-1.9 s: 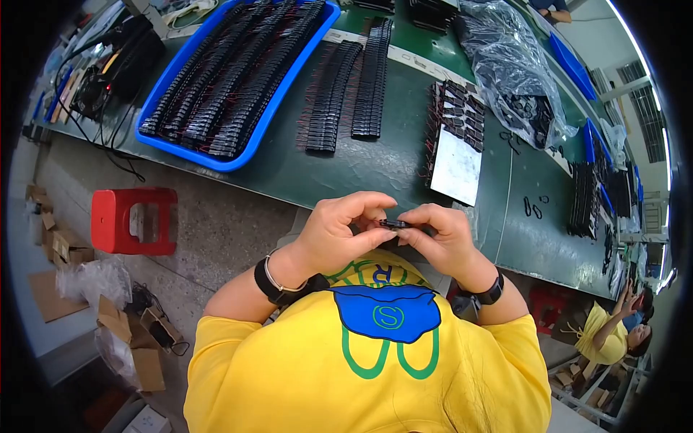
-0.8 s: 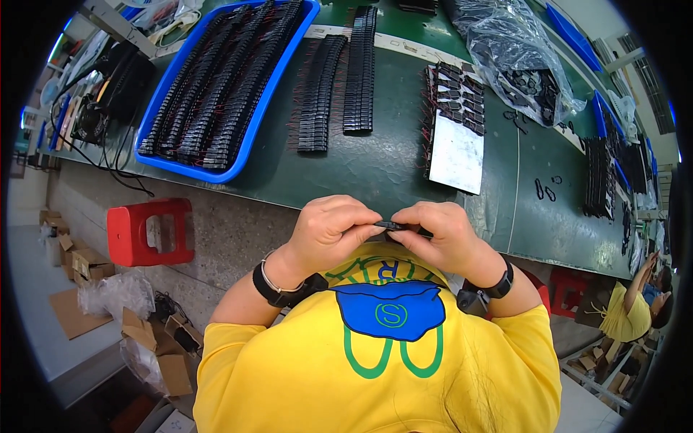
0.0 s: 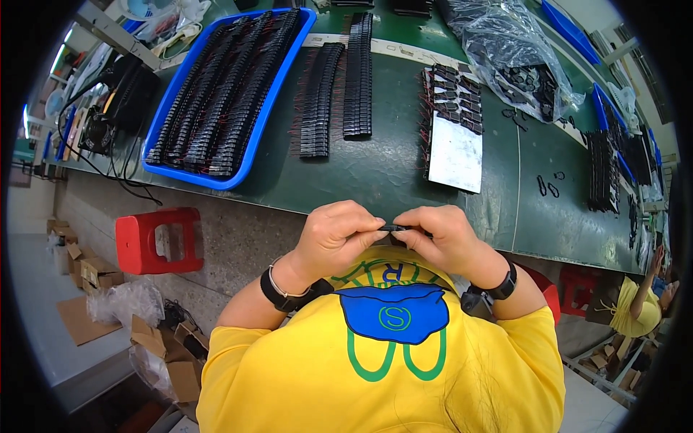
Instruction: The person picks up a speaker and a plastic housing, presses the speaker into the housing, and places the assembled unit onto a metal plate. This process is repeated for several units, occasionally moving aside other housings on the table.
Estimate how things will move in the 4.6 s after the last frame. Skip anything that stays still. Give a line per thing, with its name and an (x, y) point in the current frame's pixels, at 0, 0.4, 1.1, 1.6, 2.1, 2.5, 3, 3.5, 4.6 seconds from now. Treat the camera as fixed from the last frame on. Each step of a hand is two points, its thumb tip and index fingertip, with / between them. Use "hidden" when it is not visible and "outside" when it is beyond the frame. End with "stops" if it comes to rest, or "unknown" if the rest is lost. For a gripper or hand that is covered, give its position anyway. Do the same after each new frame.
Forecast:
black assembled speaker unit: (392, 227) (387, 219) (356, 142) stops
black speaker with red wires: (471, 127) (471, 127) (471, 127) (469, 125) (471, 161) (450, 191) (446, 200) (442, 205) (438, 211)
left hand: (379, 235)/(379, 226) (369, 223)/(371, 213) (344, 144)/(346, 139) (366, 164)/(367, 151) (425, 176)/(428, 169) (428, 183)/(432, 179) (427, 207)/(434, 197) (422, 206)/(433, 200) (423, 203)/(426, 209)
right hand: (400, 238)/(401, 227) (394, 231)/(395, 217) (497, 123)/(495, 118) (475, 137)/(479, 127) (475, 173)/(482, 159) (447, 203)/(455, 186) (440, 211)/(448, 195) (441, 221)/(452, 206) (441, 228)/(452, 219)

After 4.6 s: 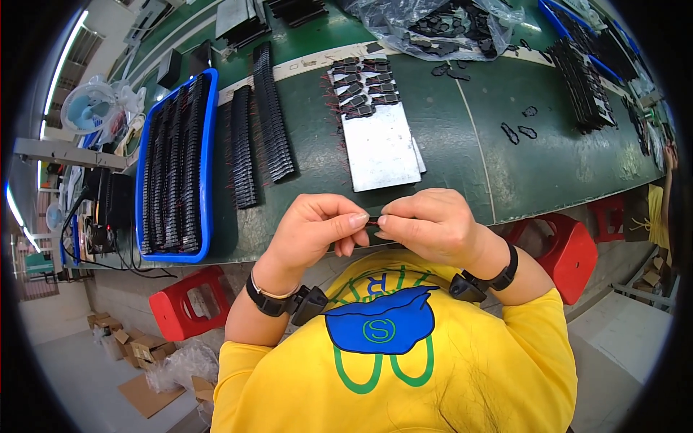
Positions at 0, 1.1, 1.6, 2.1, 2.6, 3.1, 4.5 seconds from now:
black plastic housing: (510, 133) (506, 149) (509, 151) (504, 142) (379, 230) (379, 230) (374, 233)
left hand: (358, 217)/(366, 220) (338, 221)/(346, 221) (351, 212)/(358, 214) (346, 209)/(354, 213) (362, 221)/(370, 224) (359, 219)/(372, 223) (361, 241)/(358, 232)
right hand: (387, 234)/(389, 224) (511, 157)/(515, 142) (515, 161)/(514, 147) (509, 151)/(511, 136) (404, 235)/(396, 222) (401, 234)/(394, 221) (384, 242)/(384, 226)

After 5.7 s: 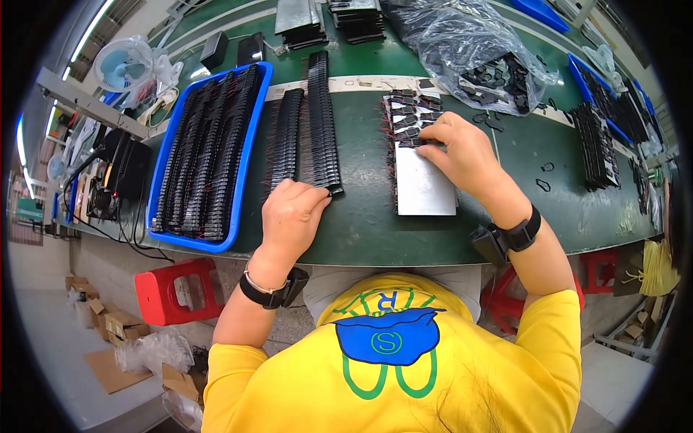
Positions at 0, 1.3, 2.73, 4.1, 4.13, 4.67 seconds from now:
black speaker with red wires: (413, 142) (395, 234) (398, 239) (381, 254) (381, 254) (404, 250)
black plastic housing: (542, 185) (542, 185) (542, 185) (541, 198) (540, 198) (537, 204)
left hand: (325, 200)/(325, 196) (383, 233)/(387, 224) (381, 232)/(386, 232) (360, 238)/(365, 239) (360, 238)/(365, 239) (379, 234)/(384, 238)
right hand: (425, 149)/(427, 137) (404, 246)/(406, 228) (407, 253)/(409, 244) (545, 209)/(547, 197) (544, 207)/(545, 196) (530, 215)/(533, 200)

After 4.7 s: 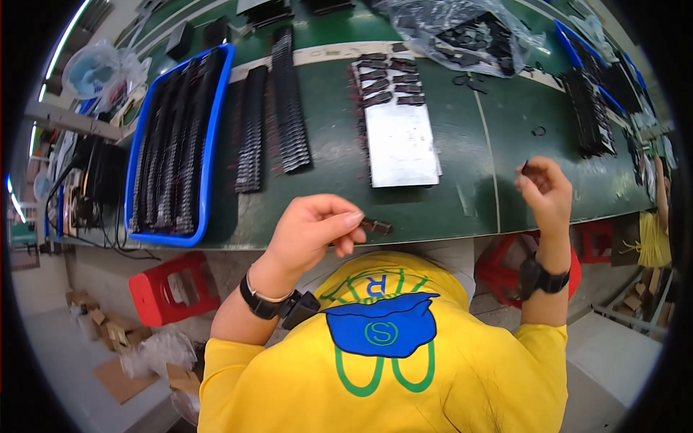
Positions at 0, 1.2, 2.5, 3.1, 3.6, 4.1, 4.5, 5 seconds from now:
black speaker with red wires: (378, 227) (373, 220) (364, 233) (364, 234) (301, 175) (294, 176) stops
black speaker with red wires: (410, 100) (410, 100) (410, 100) (410, 100) (410, 100) (402, 115) (375, 193) (380, 210)
black plastic housing: (525, 168) (377, 222) (366, 231) (365, 233) (301, 174) (294, 175) stops
left hand: (350, 213)/(356, 215) (354, 213)/(368, 211) (351, 239)/(353, 226) (351, 242)/(353, 229) (294, 186)/(291, 178) (318, 196)/(311, 179) (359, 196)/(365, 184) (366, 212)/(368, 201)
right hand: (518, 180)/(520, 164) (394, 231)/(391, 214) (373, 243)/(377, 227) (372, 244)/(371, 229) (435, 100)/(438, 90) (414, 124)/(416, 109) (388, 207)/(389, 191) (386, 222)/(383, 199)

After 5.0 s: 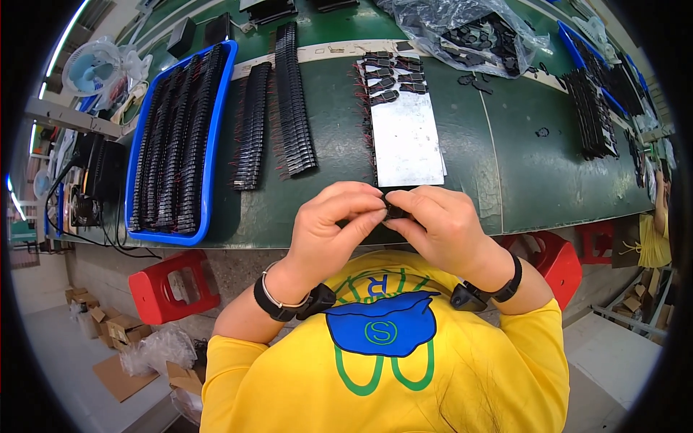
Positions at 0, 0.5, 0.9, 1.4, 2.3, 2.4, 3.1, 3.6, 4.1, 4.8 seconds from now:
black speaker with red wires: (392, 209) (386, 211) (385, 211) (384, 219) (358, 240) (358, 241) (359, 233) (381, 207) (375, 210) (377, 217)
black plastic housing: (542, 132) (542, 132) (542, 132) (542, 132) (533, 131) (530, 137) (525, 136) (427, 209) (386, 212) (385, 217)
left hand: (376, 210)/(379, 199) (369, 218)/(374, 210) (367, 211)/(377, 206) (367, 209)/(374, 211) (329, 222)/(337, 223) (330, 222)/(337, 223) (335, 216)/(342, 217) (351, 197)/(359, 197) (359, 201)/(371, 203) (363, 210)/(375, 212)
right hand: (395, 222)/(394, 199) (396, 228)/(396, 211) (398, 223)/(396, 215) (405, 233)/(395, 223) (542, 140)/(534, 129) (539, 145)/(532, 134) (528, 141)/(530, 130) (434, 221)/(433, 198) (401, 221)/(395, 204) (403, 226)/(396, 208)

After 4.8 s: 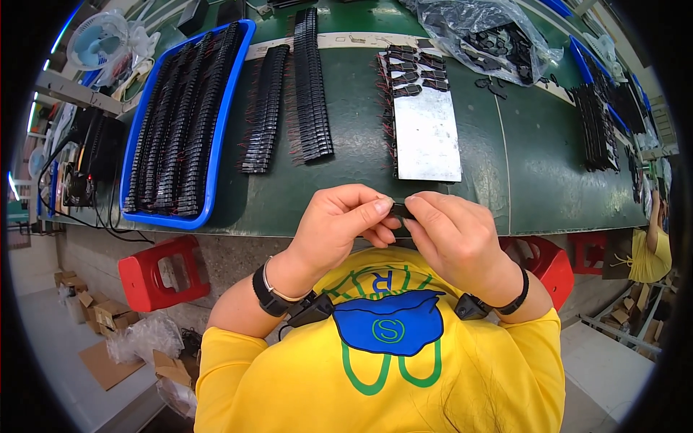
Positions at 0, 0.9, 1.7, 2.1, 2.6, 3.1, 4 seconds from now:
black speaker with red wires: (397, 209) (389, 228) (386, 238) (386, 230) (381, 233) (385, 220) (390, 226)
black plastic housing: (402, 210) (401, 227) (399, 236) (399, 227) (393, 231) (389, 223) (397, 228)
left hand: (380, 202)/(391, 205) (378, 237)/(380, 221) (382, 247)/(381, 235) (377, 239)/(374, 227) (375, 242)/(374, 230) (382, 232)/(379, 216) (370, 233)/(376, 218)
right hand: (419, 220)/(415, 202) (402, 237)/(405, 219) (394, 245)/(399, 231) (390, 246)/(390, 217) (391, 241)/(396, 229) (398, 222)/(383, 213) (399, 229)/(397, 220)

